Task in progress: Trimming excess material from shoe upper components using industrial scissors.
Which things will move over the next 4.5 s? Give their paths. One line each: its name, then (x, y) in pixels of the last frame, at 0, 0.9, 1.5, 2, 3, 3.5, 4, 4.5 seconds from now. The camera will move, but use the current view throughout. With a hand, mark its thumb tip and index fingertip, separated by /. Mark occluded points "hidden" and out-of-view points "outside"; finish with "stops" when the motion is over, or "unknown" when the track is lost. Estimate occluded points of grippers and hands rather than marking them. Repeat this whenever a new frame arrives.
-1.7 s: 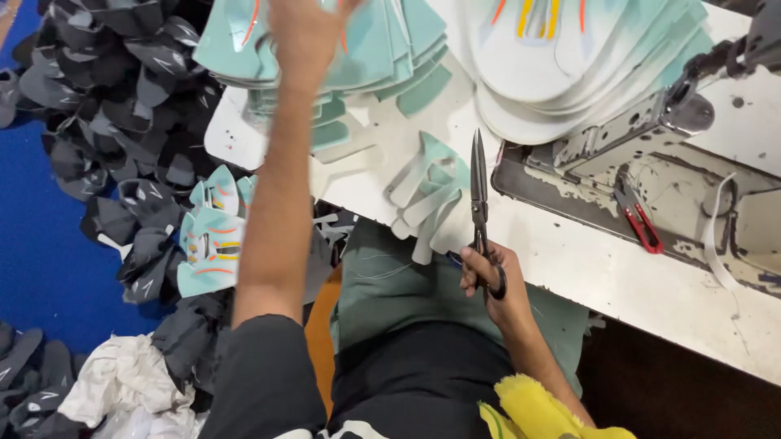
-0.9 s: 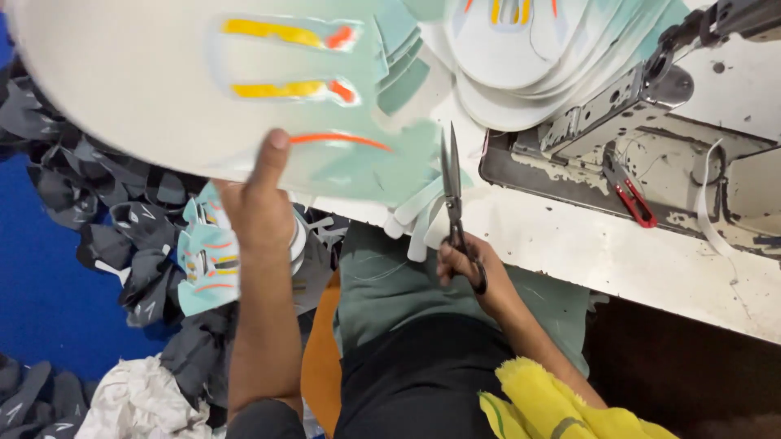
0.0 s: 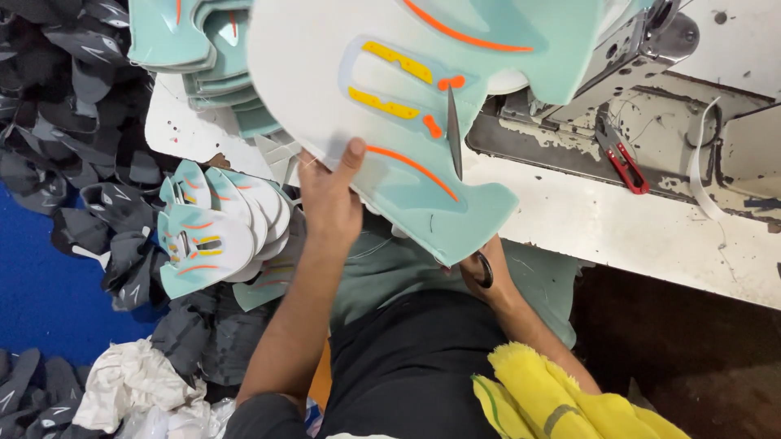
large black-handled scissors: (456, 165) (466, 194) (451, 200) (451, 201) (449, 210) (452, 207) (433, 135) (421, 125)
mint and white shoe upper: (397, 85) (424, 108) (432, 120) (440, 133) (442, 157) (448, 169) (445, 160) (440, 145)
left hand: (360, 143)/(343, 117) (392, 166)/(391, 144) (374, 139)/(366, 108) (385, 149)/(365, 99) (387, 154)/(371, 109) (393, 170)/(382, 134) (379, 164)/(365, 122) (362, 178)/(350, 148)
right hand: (443, 240)/(443, 224) (455, 231)/(459, 231) (449, 253)/(447, 246) (451, 252)/(442, 245) (439, 255)/(442, 252) (441, 251)/(437, 245) (425, 232)/(423, 220) (420, 239)/(415, 233)

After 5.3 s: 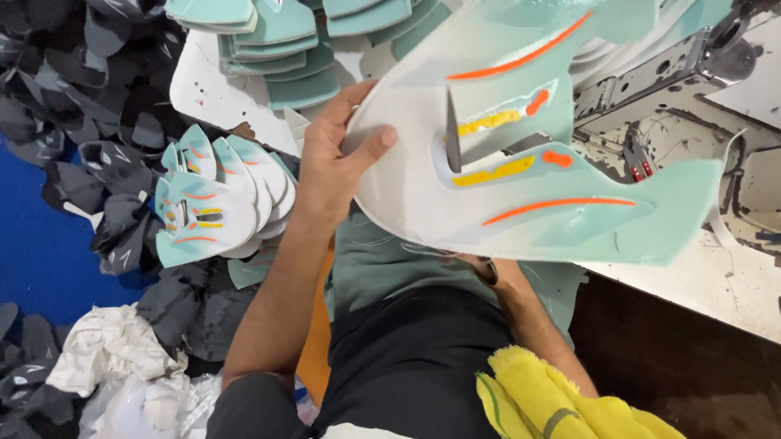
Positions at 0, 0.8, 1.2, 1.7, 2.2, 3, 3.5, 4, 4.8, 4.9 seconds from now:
large black-handled scissors: (454, 140) (470, 120) (474, 134) (475, 142) (472, 168) (474, 161) (468, 153) (473, 179) (470, 187) (470, 191)
mint and white shoe upper: (488, 146) (477, 104) (484, 121) (487, 138) (483, 170) (454, 206) (505, 156) outside stops
mint and white shoe upper: (211, 10) (211, 10) (211, 10) (211, 10) (211, 10) (211, 10) (211, 10) (211, 10) (396, 18) (415, 38)
left hand: (396, 134)/(386, 90) (426, 152)/(416, 122) (423, 148)/(422, 128) (421, 153)/(420, 132) (424, 161)/(429, 144) (416, 167)/(424, 143) (431, 121)/(421, 77) unknown
right hand: (450, 249)/(447, 244) (458, 243)/(451, 235) (478, 249)/(460, 231) (491, 243)/(481, 225) (488, 244)/(484, 223) (475, 240)/(480, 210) (466, 234)/(466, 220) (457, 219)/(456, 225) (456, 228)/(448, 224) (452, 232)/(443, 223)

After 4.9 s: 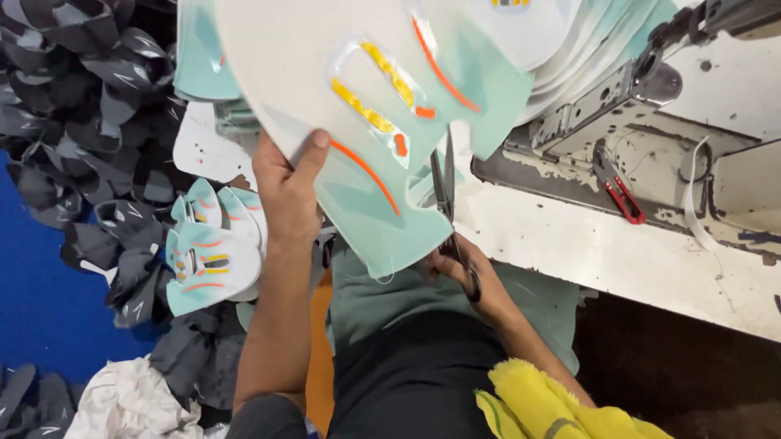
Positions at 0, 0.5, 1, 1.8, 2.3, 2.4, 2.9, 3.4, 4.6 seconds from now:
large black-handled scissors: (448, 217) (454, 179) (467, 183) (460, 215) (458, 216) (457, 217) (454, 218) (447, 219) (448, 212)
mint and white shoe upper: (372, 91) (386, 103) (401, 119) (436, 134) (438, 136) (437, 139) (437, 148) (434, 151) (443, 191)
left hand: (323, 136)/(312, 111) (360, 159)/(335, 124) (377, 173)/(363, 144) (383, 162)/(379, 134) (385, 157)/(379, 127) (383, 158)/(378, 128) (387, 167)/(386, 143) (378, 144)/(365, 111) (388, 169)/(378, 131)
right hand: (436, 258)/(428, 250) (444, 266)/(436, 238) (443, 257)/(443, 241) (462, 264)/(456, 257) (461, 265)/(460, 260) (460, 264)/(459, 258) (450, 261)/(458, 260) (443, 259)/(440, 255) (434, 262)/(425, 233)

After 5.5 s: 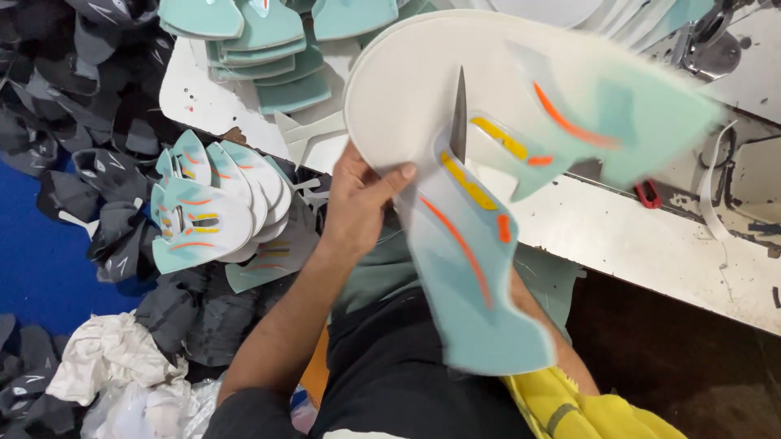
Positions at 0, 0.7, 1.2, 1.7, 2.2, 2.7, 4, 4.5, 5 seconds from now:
large black-handled scissors: (459, 128) (443, 122) (439, 141) (459, 138) (463, 126) (464, 136) (481, 167) (472, 165) (468, 179)
mint and white shoe upper: (476, 159) (472, 137) (473, 154) (487, 139) (465, 108) (472, 133) (477, 191) (441, 208) (455, 206)
left hand: (413, 172)/(402, 127) (383, 170)/(378, 145) (381, 175)/(370, 140) (407, 183)/(394, 142) (422, 177)/(418, 147) (413, 161)/(410, 138) (422, 180)/(426, 159) (397, 174)/(410, 144) (403, 176)/(404, 146)
right hand: (446, 225)/(439, 212) (432, 240)/(427, 235) (438, 246)/(435, 247) (445, 246)/(440, 238) (451, 242)/(445, 232) (458, 242)/(452, 231) (476, 248)/(477, 232) (457, 231)/(462, 208) (458, 232)/(467, 205)

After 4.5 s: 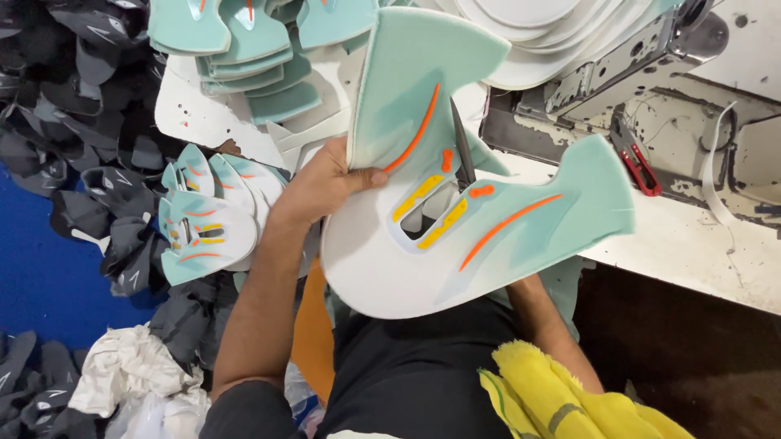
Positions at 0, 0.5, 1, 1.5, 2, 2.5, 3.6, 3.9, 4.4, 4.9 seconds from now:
large black-handled scissors: (465, 165) (462, 179) (453, 192) (450, 181) (464, 184) (464, 193) (463, 180) (468, 189) (464, 188) (450, 199)
mint and white shoe upper: (431, 211) (444, 209) outside stops
mint and white shoe upper: (193, 19) (193, 19) (193, 19) outside (238, 26) (324, 29) (406, 88) (424, 100) (432, 98) (413, 109)
left hand: (386, 179)/(398, 149) (392, 181)/(392, 152) outside outside (249, 117)/(228, 89) (331, 137)/(308, 97) (391, 163)/(389, 132) (397, 169)/(397, 140) (389, 164)/(385, 137) (380, 161)/(362, 125)
right hand: (453, 232)/(458, 208) (454, 232)/(463, 205) (444, 232)/(448, 243) (437, 223)/(440, 234) (448, 221)/(451, 234) (455, 243)/(442, 234) (454, 233)/(457, 221) (459, 227)/(457, 227) (457, 247)/(452, 233) (445, 247)/(448, 233)

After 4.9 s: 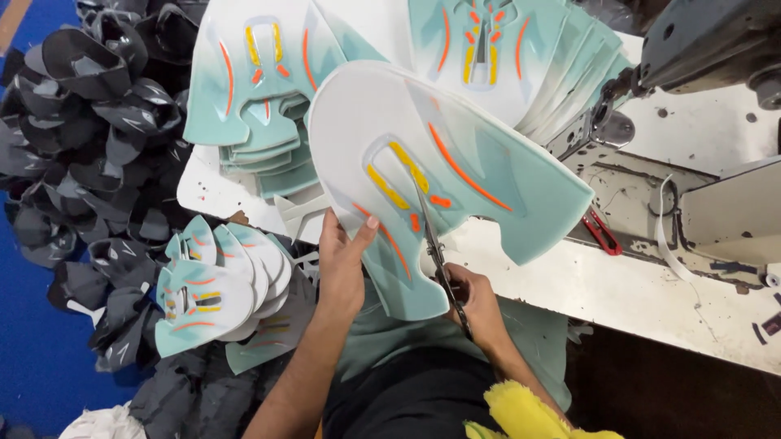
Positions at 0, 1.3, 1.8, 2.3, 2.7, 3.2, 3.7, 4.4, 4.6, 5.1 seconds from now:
large black-handled scissors: (437, 256) (440, 264) (439, 254) (450, 250) (458, 251) (453, 251) (455, 259) (453, 260) (448, 259) (455, 258)
mint and white shoe upper: (399, 177) (404, 178) (411, 174) (428, 159) (444, 175) (442, 177) (451, 195) (451, 208) (445, 200) (451, 204)
left hand: (374, 221)/(359, 193) (364, 218)/(352, 197) (369, 207)/(358, 191) (384, 196)/(356, 168) (393, 199)/(369, 169) (391, 191)/(374, 163) (398, 202)/(383, 167) (402, 213)/(392, 181) (399, 211)/(389, 182) (395, 201)/(389, 175)
right hand: (434, 301)/(436, 288) (438, 305)/(435, 285) (432, 300)/(430, 283) (441, 291)/(438, 279) (455, 295)/(444, 285) (454, 301)/(454, 296) (445, 299)/(450, 298) (442, 295)/(441, 298) (444, 297)/(435, 295) (441, 290)/(444, 295)

